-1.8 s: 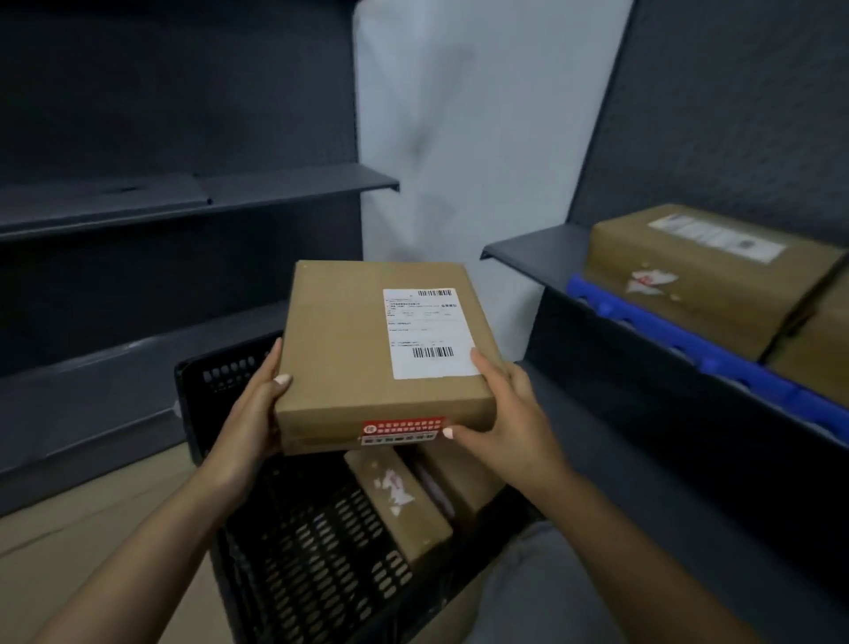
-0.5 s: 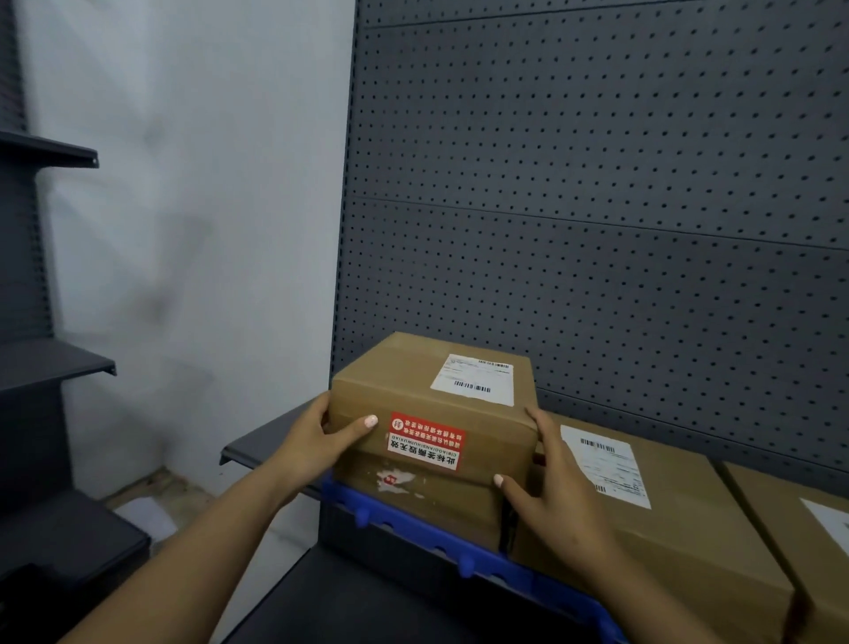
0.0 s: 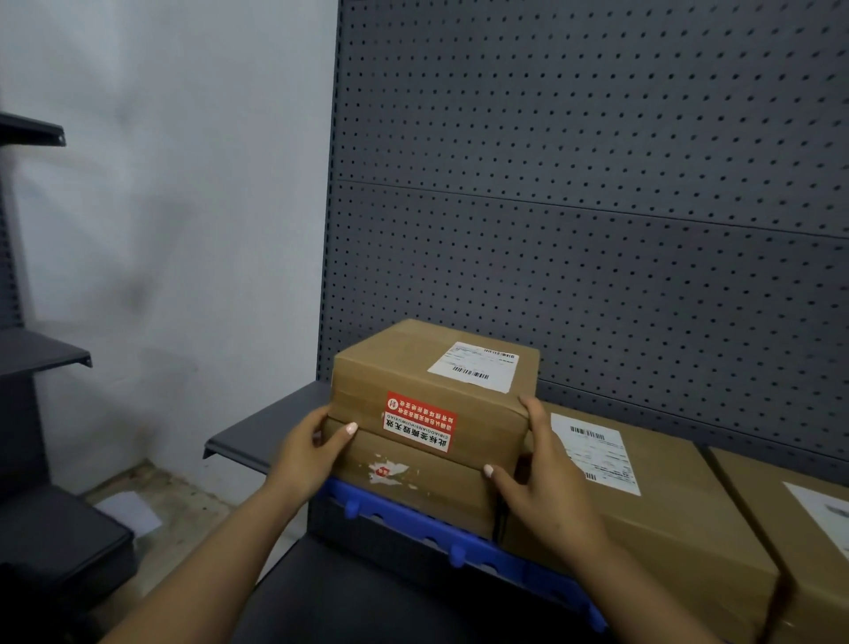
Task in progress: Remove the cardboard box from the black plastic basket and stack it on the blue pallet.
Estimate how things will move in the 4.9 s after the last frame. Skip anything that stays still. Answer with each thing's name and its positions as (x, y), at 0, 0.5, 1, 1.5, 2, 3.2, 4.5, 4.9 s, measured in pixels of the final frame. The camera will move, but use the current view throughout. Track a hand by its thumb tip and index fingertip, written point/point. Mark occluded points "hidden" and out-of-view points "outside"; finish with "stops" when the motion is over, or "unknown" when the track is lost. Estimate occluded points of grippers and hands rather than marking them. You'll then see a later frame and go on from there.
cardboard box with red and white sticker: (435, 390) (429, 388) (423, 386) (425, 387) (426, 381) (406, 371) stops
left hand: (354, 421)/(346, 407) (362, 429)/(341, 404) (355, 413)/(345, 385) (357, 401)/(343, 381) (449, 417)/(446, 341) outside outside outside
right hand: (482, 462)/(521, 389) (490, 460)/(527, 384) (492, 451)/(538, 380) (491, 456)/(533, 385) (563, 519)/(585, 464) outside outside outside

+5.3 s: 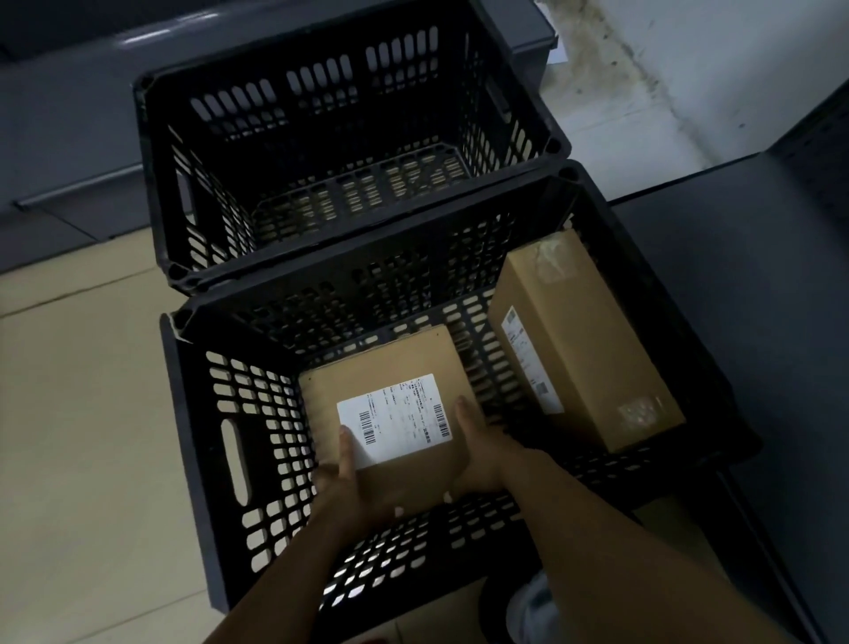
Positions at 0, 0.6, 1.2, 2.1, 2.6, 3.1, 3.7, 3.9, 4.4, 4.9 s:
cardboard box with torn red sticker: (390, 420) (404, 402) (404, 367) hidden hidden hidden hidden hidden hidden hidden
left hand: (402, 508)/(336, 422) (398, 488)/(319, 374) (332, 562)/(223, 337) unknown
right hand: (444, 484)/(466, 396) (451, 481)/(486, 361) (521, 599)/(616, 406) unknown

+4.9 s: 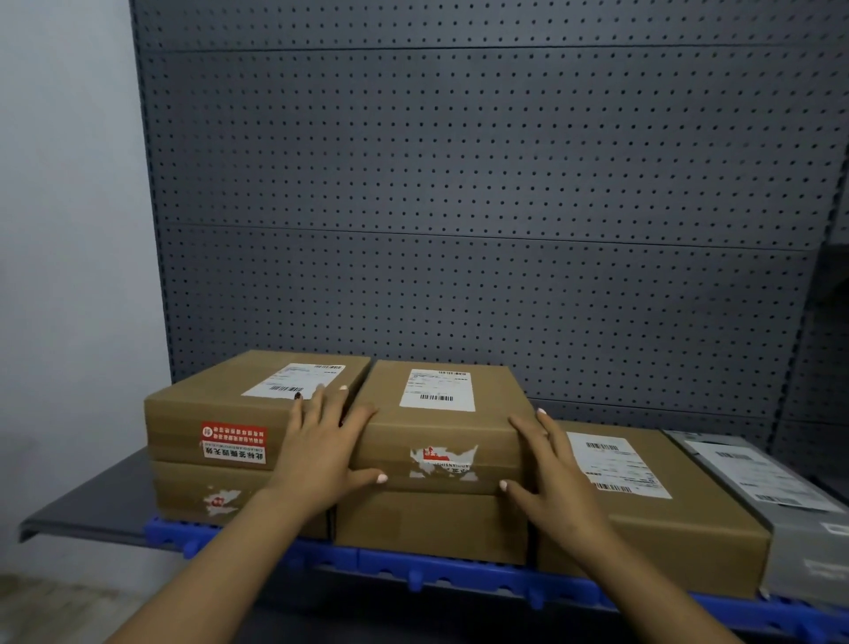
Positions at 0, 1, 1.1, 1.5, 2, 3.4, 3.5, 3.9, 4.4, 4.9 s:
cardboard box with torn red sticker: (438, 425) (430, 426) (431, 426) (430, 426) (416, 424) stops
left hand: (391, 467)/(379, 393) (382, 463)/(366, 390) (382, 463)/(367, 389) (388, 465)/(370, 385) (236, 617)/(223, 529) outside outside outside outside outside
right hand: (499, 479)/(511, 410) (493, 499)/(521, 416) (493, 497)/(520, 415) (489, 481)/(510, 411) (392, 544)/(403, 462) outside outside outside outside outside

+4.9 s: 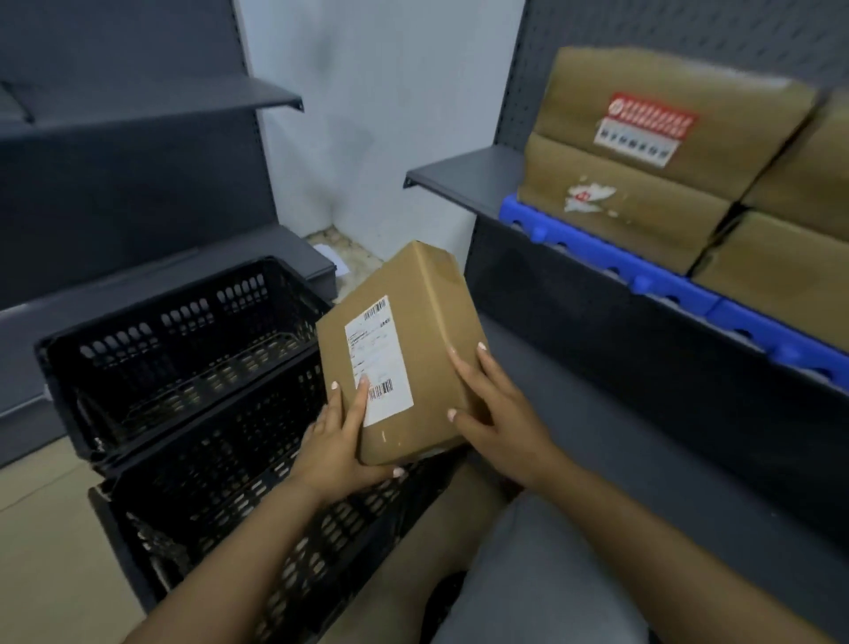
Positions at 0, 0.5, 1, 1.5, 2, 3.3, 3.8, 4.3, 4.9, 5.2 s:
cardboard box with white sticker residue: (401, 356) (644, 13) hidden outside outside outside outside stops
left hand: (408, 470)/(359, 372) (558, 312)/(508, 42) unknown

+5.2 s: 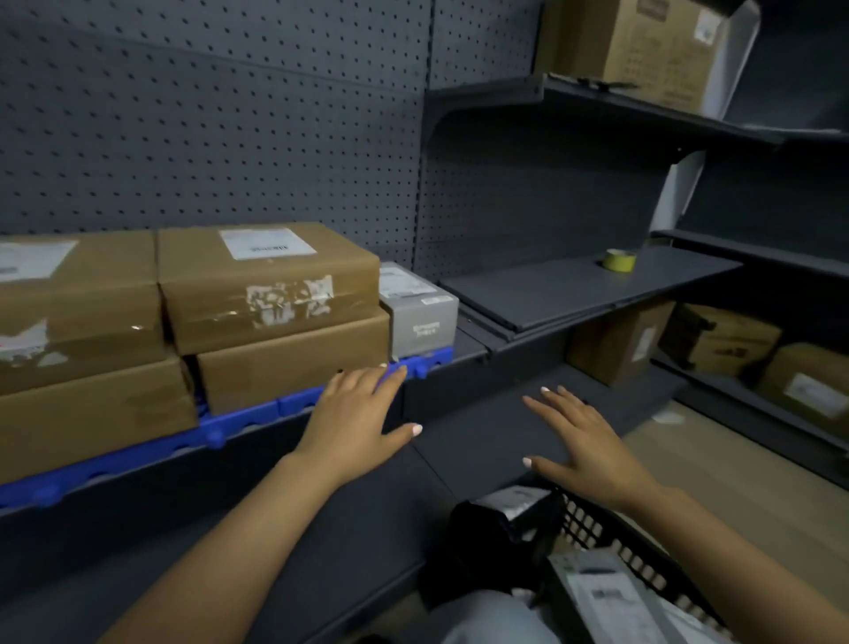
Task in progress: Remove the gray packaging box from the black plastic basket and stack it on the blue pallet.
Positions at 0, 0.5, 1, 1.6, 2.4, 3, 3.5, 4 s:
gray packaging box: (608, 604) (608, 604) outside (799, 523) (435, 210) (399, 223) (419, 233) (420, 238)
left hand: (424, 420)/(405, 357) (519, 509)/(499, 449) (534, 533)/(519, 471) (483, 441)/(451, 368) (335, 287)/(308, 231) (335, 299)/(312, 245) (410, 284)/(396, 231) (403, 279)/(395, 230)
right hand: (522, 454)/(523, 391) (599, 594)/(607, 528) outside/(639, 622) (648, 539)/(646, 473) (415, 265)/(418, 225) (417, 252)/(431, 217) (427, 318)/(474, 253) (426, 335)/(445, 288)

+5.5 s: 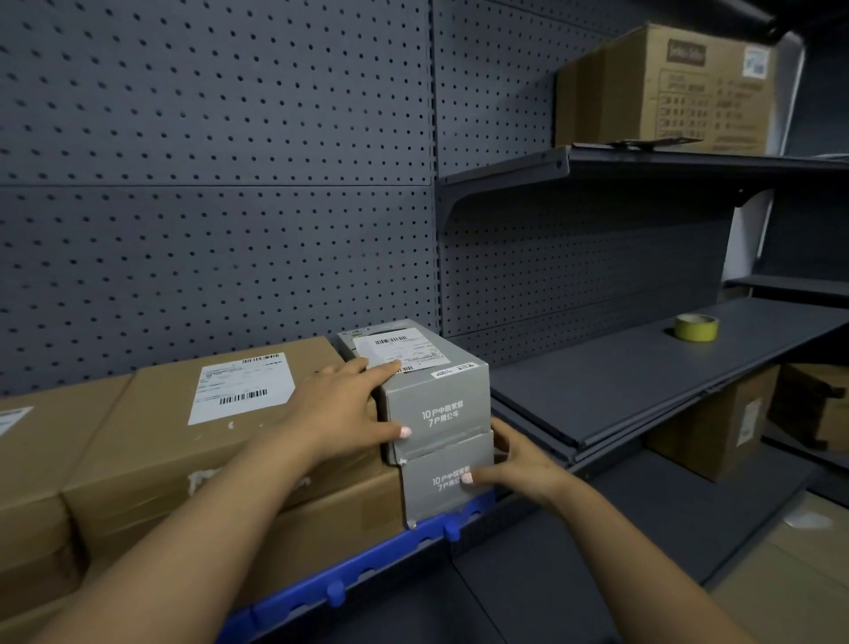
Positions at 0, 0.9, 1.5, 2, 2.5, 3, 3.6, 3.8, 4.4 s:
gray packaging box: (419, 385) (412, 383) (410, 383) (411, 382) (412, 382) (412, 382) (413, 379) (401, 382) (401, 382)
left hand: (412, 426)/(402, 350) (411, 434)/(384, 349) (414, 433)/(383, 349) (418, 431)/(387, 367) (418, 427)/(392, 358) (415, 435)/(393, 355) (422, 429)/(390, 346) (408, 422)/(373, 325) outside
right hand: (464, 481)/(463, 425) (459, 442)/(485, 343) (432, 429)/(436, 359) (442, 444)/(443, 357) (444, 444)/(443, 356) (435, 449)/(452, 351) (426, 434)/(455, 337) (401, 431)/(421, 327) (144, 531)/(154, 408)

